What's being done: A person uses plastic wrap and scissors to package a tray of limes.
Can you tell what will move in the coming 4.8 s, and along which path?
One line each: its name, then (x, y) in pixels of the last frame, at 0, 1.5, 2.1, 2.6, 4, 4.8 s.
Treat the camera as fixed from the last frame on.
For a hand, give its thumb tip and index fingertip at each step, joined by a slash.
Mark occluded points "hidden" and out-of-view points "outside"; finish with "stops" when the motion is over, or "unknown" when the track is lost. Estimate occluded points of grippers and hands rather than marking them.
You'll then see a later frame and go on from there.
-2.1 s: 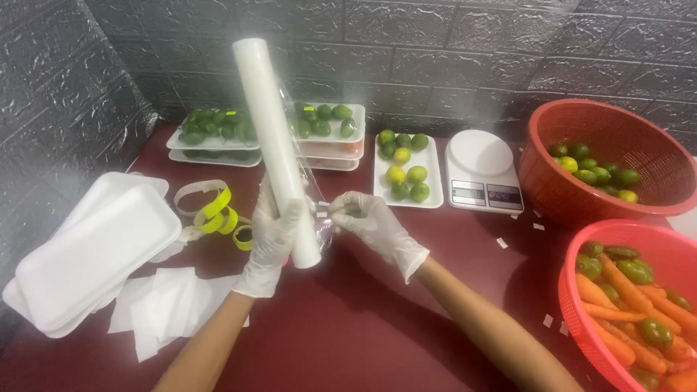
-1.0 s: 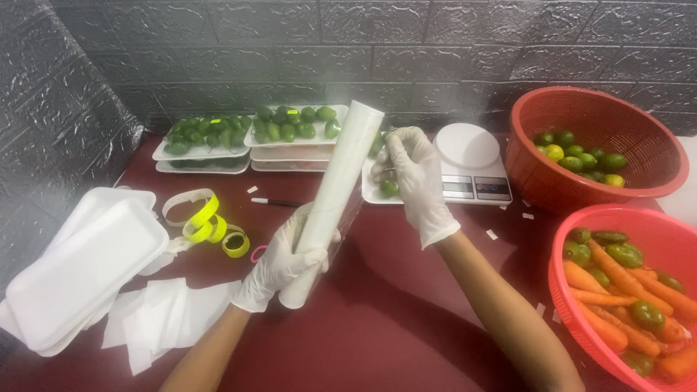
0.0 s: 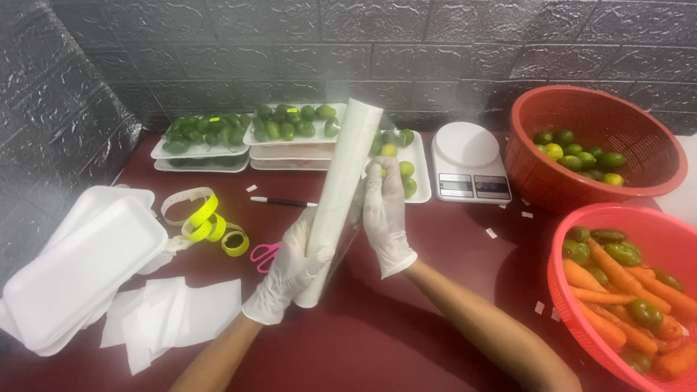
roll of plastic wrap: (338, 203) (262, 174) (254, 173) (251, 172) (276, 182) (316, 204)
left hand: (341, 248)/(336, 206) (271, 191)/(281, 186) (266, 185)/(276, 180) (264, 190)/(268, 177) (273, 192)/(289, 201) (312, 222)/(318, 219)
right hand: (376, 165)/(363, 172) (299, 271)/(305, 259) (297, 257)/(301, 253) (294, 252)/(292, 237) (320, 213)/(312, 230) (350, 161)/(316, 182)

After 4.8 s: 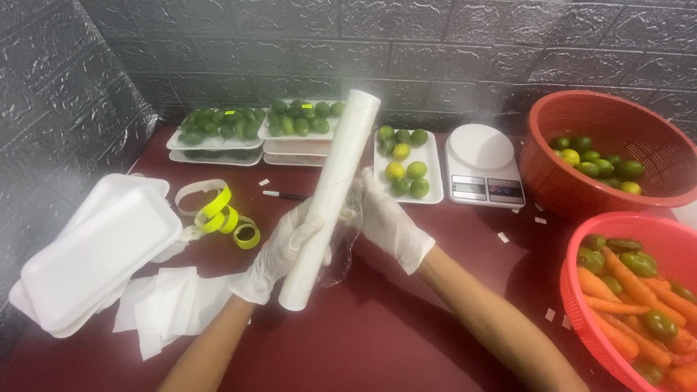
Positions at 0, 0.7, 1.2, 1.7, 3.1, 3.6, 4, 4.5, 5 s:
roll of plastic wrap: (330, 200) (330, 200) (341, 204) (331, 191) (324, 247) (342, 266) (333, 269) (334, 287) (332, 287)
left hand: (325, 217)/(331, 215) (334, 213)/(338, 207) (351, 236)/(350, 211) (345, 232)/(333, 203) (346, 238)/(340, 225) (366, 248)/(346, 222) (356, 246)/(339, 224) (348, 261)/(313, 222) (345, 262)/(313, 213)
right hand: (364, 158)/(329, 178) (381, 165)/(368, 190) (386, 169)/(374, 183) (397, 160)/(386, 167) (488, 181)/(489, 185) (505, 214)/(510, 209) (484, 221)/(491, 212) (458, 239)/(469, 245) (444, 232)/(448, 217)

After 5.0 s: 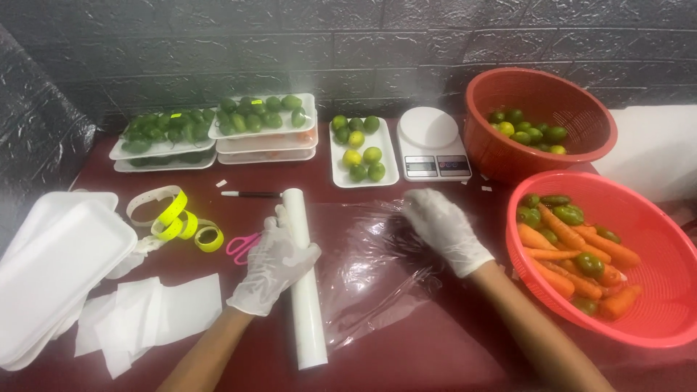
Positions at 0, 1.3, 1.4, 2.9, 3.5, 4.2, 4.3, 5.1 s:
left hand: (313, 250)/(276, 208) (319, 252)/(324, 223) (319, 256)/(322, 231) (416, 246)/(417, 213) (416, 248)/(414, 209) (416, 249)/(412, 209) (414, 248)/(412, 208) (359, 181)/(355, 164)
right hand: (404, 210)/(406, 196) (397, 224)/(401, 192) (412, 208)/(411, 195) (461, 311)/(466, 287) (419, 307)/(422, 270) (451, 326)/(447, 282) (435, 312)/(428, 267) (374, 267)/(382, 219)

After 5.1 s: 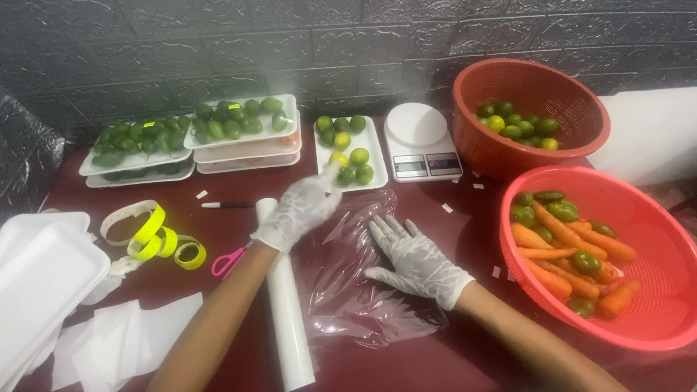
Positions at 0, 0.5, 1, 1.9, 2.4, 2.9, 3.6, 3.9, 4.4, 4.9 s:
white foam tray of limes: (350, 154) (350, 154) (354, 153) (349, 156) (353, 158) (354, 203) (366, 271) stops
left hand: (346, 189)/(342, 171) (322, 162)/(311, 167) (315, 169)/(320, 173) (325, 164)/(319, 164) (328, 173)/(321, 170) (318, 228)/(318, 227) (330, 293)/(324, 304) (339, 294)/(330, 307) stops
right hand: (365, 278)/(372, 226) (333, 306)/(320, 240) (334, 297)/(321, 239) (375, 159)/(378, 156) (374, 151)/(377, 145) (381, 190)/(381, 181) (398, 253)/(399, 250) stops

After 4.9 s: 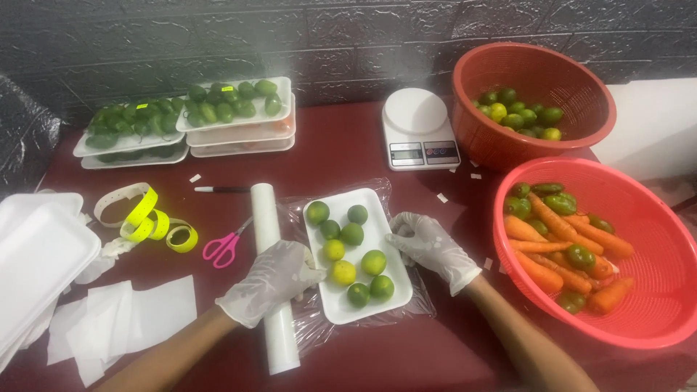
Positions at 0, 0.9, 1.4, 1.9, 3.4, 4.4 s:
left hand: (321, 278)/(314, 288) (324, 280)/(311, 278) (326, 282)/(312, 279) (326, 282)/(311, 277) (292, 270)/(256, 248) (297, 274)/(267, 253)
right hand: (389, 241)/(390, 236) (398, 228)/(392, 215) (398, 234)/(393, 209) (394, 249)/(394, 217) (350, 283)/(341, 227) (327, 268)/(316, 210)

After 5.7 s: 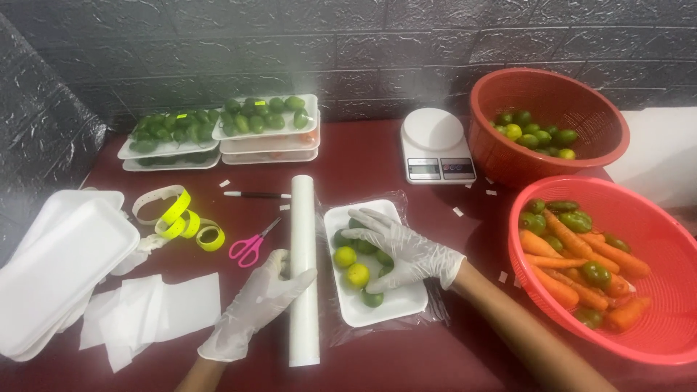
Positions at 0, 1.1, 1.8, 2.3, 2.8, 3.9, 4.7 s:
roll of plastic wrap: (304, 269) (296, 262) (341, 245) (379, 248) (390, 248) (442, 242) (450, 239)
left hand: (312, 272)/(292, 258) (310, 261)/(311, 261) (361, 246)/(347, 231) (419, 252)/(390, 236) (356, 258)/(349, 223) (361, 264)/(354, 227) (360, 266)/(352, 228)
right hand: (369, 294)/(342, 235) (350, 285)/(334, 255) (357, 289)/(337, 240) (369, 221)/(381, 193) (381, 220)/(373, 207) (420, 208)/(421, 201) (426, 202)/(443, 185)

